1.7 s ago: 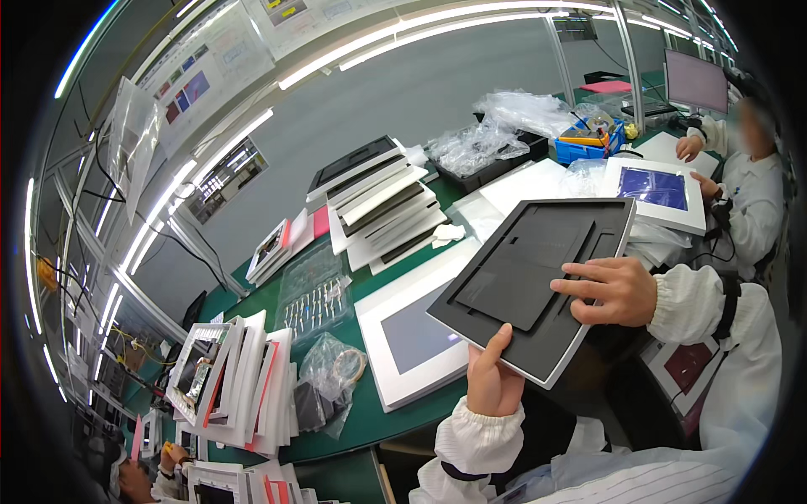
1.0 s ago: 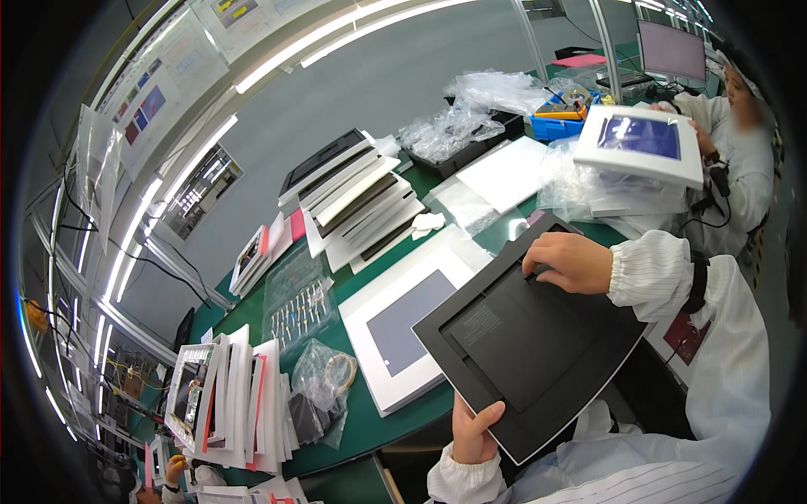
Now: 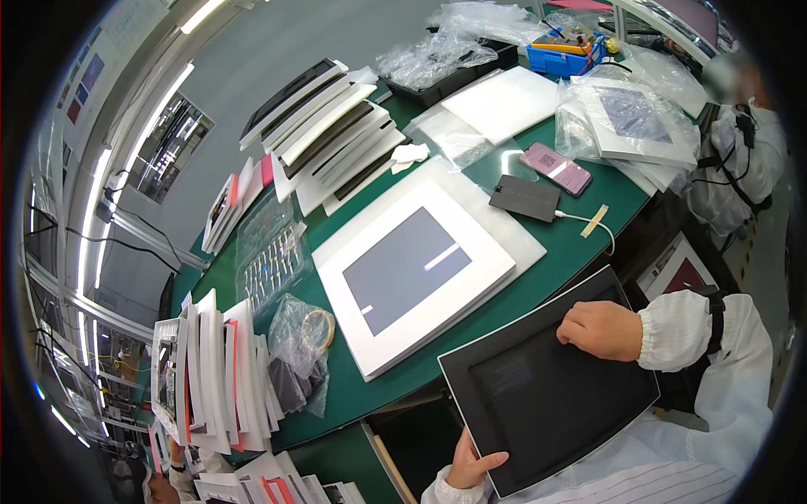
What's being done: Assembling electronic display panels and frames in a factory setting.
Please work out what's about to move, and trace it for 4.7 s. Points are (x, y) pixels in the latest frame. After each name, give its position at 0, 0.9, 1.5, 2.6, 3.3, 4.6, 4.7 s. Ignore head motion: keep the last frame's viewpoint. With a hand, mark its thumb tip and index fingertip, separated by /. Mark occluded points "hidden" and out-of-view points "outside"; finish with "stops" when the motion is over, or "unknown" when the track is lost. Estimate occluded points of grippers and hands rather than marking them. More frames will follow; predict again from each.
white display frame with black back: (549, 381) (535, 380) (531, 378) (527, 381) stops
small black cover plate: (590, 359) (574, 366) (569, 366) (562, 366) (556, 372) (566, 372) (564, 371)
right hand: (580, 340)/(568, 336) (555, 346)/(539, 339) (555, 344)/(538, 334) (555, 342)/(540, 335) (554, 338)/(536, 331) (531, 350)/(539, 324) (530, 351)/(538, 326)

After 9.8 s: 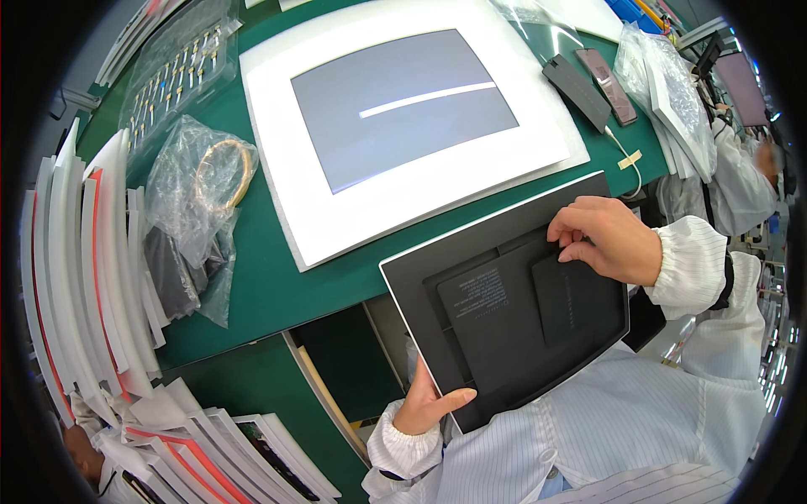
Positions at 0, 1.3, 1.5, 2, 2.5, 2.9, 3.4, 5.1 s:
white display frame with black back: (509, 301) (600, 90) (599, 1) outside (530, 5) (549, 2) stops
small black cover plate: (562, 297) (685, 196) (676, 195) (677, 196) (663, 180) (640, 158) (326, 10) (323, 20)
clear plastic bag: (198, 212) (198, 212) (198, 212) (198, 212) (198, 212) (198, 212) (198, 212) (162, 231)
left hand: (475, 393)/(443, 328) (564, 216)/(491, 108) (581, 17)/outside outside outside (635, 93)/(620, 63) (327, 8)/(321, 11) (173, 300)/(168, 281)
right hand: (569, 254)/(571, 243) (710, 210)/(705, 197) (700, 215)/(695, 203) (699, 215)/(694, 205) (692, 194)/(685, 184) (681, 162)/(677, 155) (655, 169)/(651, 169) (400, 271)/(370, 234)

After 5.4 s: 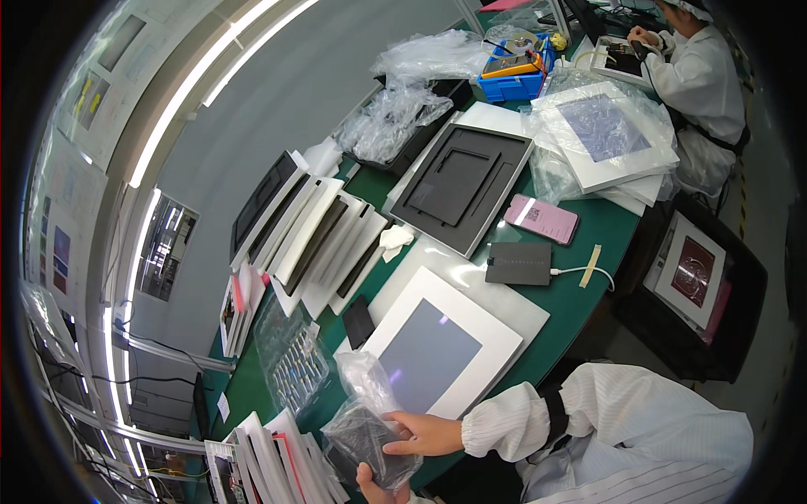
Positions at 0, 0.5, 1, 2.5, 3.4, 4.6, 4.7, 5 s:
small black cover plate: (369, 447) (369, 467) (388, 441) (378, 432) (377, 427) (378, 417) (376, 420) (364, 427)
clear plastic bag: (367, 422) (365, 439) (391, 413) (377, 420) (351, 418) stops
left hand: (366, 462)/(378, 446) (364, 476)/(354, 458) (385, 447)/(366, 433) (317, 441)/(311, 434) (296, 436)/(293, 438) (354, 436)/(329, 420) (359, 436)/(334, 418) (356, 441)/(339, 423)
right hand: (387, 447)/(384, 424) (376, 431)/(377, 435) (385, 427)/(371, 437) (399, 384)/(371, 401) (400, 387)/(375, 400) (387, 416)/(380, 409) (386, 417)/(381, 410) (390, 382)/(391, 378)

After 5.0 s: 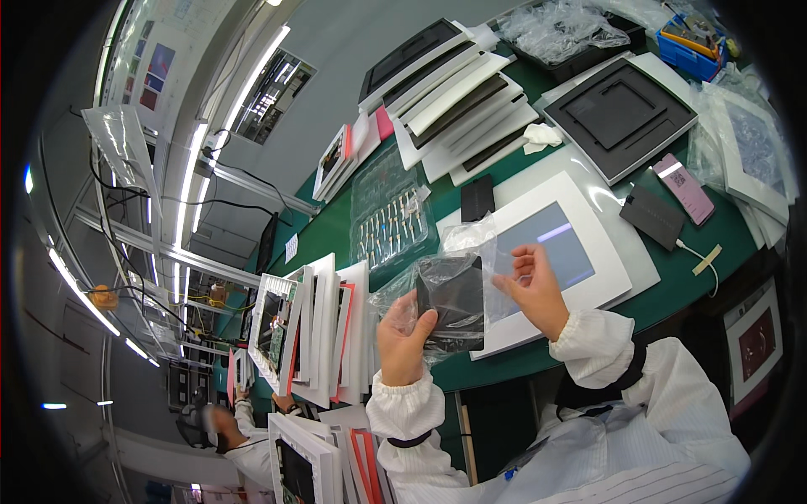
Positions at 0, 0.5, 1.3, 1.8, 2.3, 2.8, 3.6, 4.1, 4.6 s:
small black cover plate: (450, 302) (486, 255) (623, 192) (618, 200) (634, 187) (626, 93) (622, 99) (625, 113) (624, 114)
clear plastic bag: (441, 292) (420, 300) (440, 281) (407, 286) stops
left hand: (436, 314)/(425, 289) (394, 296)/(412, 302) (435, 301)/(439, 285) (500, 292)/(477, 259) (605, 183)/(600, 175) (613, 200)/(581, 156) stops
right hand: (500, 266)/(499, 263) (521, 251)/(518, 270) (661, 201)/(656, 204) (646, 223)/(641, 214) (645, 171)/(622, 114) (627, 80)/(605, 62) (621, 88)/(598, 73) (623, 111)/(609, 93) (615, 106)/(611, 93)

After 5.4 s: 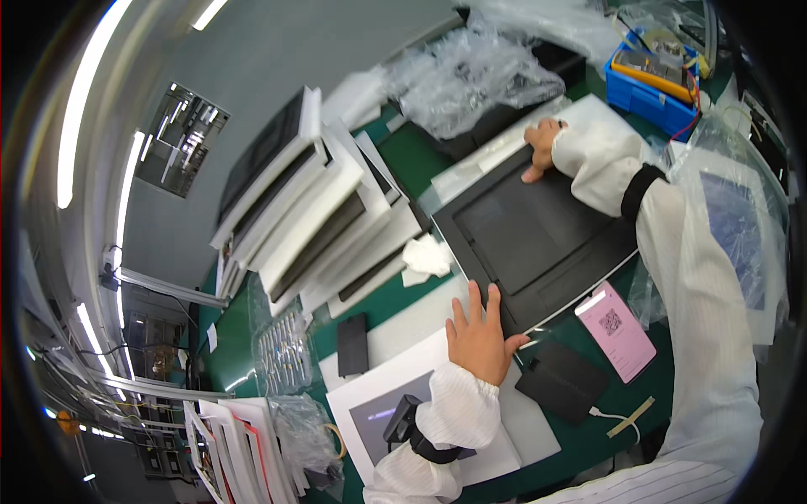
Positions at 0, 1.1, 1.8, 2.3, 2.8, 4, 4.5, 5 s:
white display frame with black back: (536, 237) (545, 218) (530, 170) (456, 120) (523, 176) (538, 210) (522, 209) (537, 219)
small black cover plate: (551, 209) (576, 184) hidden hidden hidden hidden hidden hidden
clear protective film sheet: hidden hidden hidden (394, 229) (424, 253) (456, 205) (428, 161) (350, 238)
left hand: (522, 339)/(490, 288) (513, 319)/(509, 294) (457, 249)/(454, 217) (331, 209)/(308, 169) (395, 238)/(440, 230) (445, 204)/(452, 208) (364, 174)/(378, 177) (330, 292)/(316, 303)
right hand: (526, 181)/(532, 141) (639, 190)/(624, 161) (598, 149)/(586, 116) (561, 55)/(552, 35) (575, 79)/(588, 102) (555, 243)/(551, 166) (547, 243)/(542, 168) (485, 225)/(485, 177)

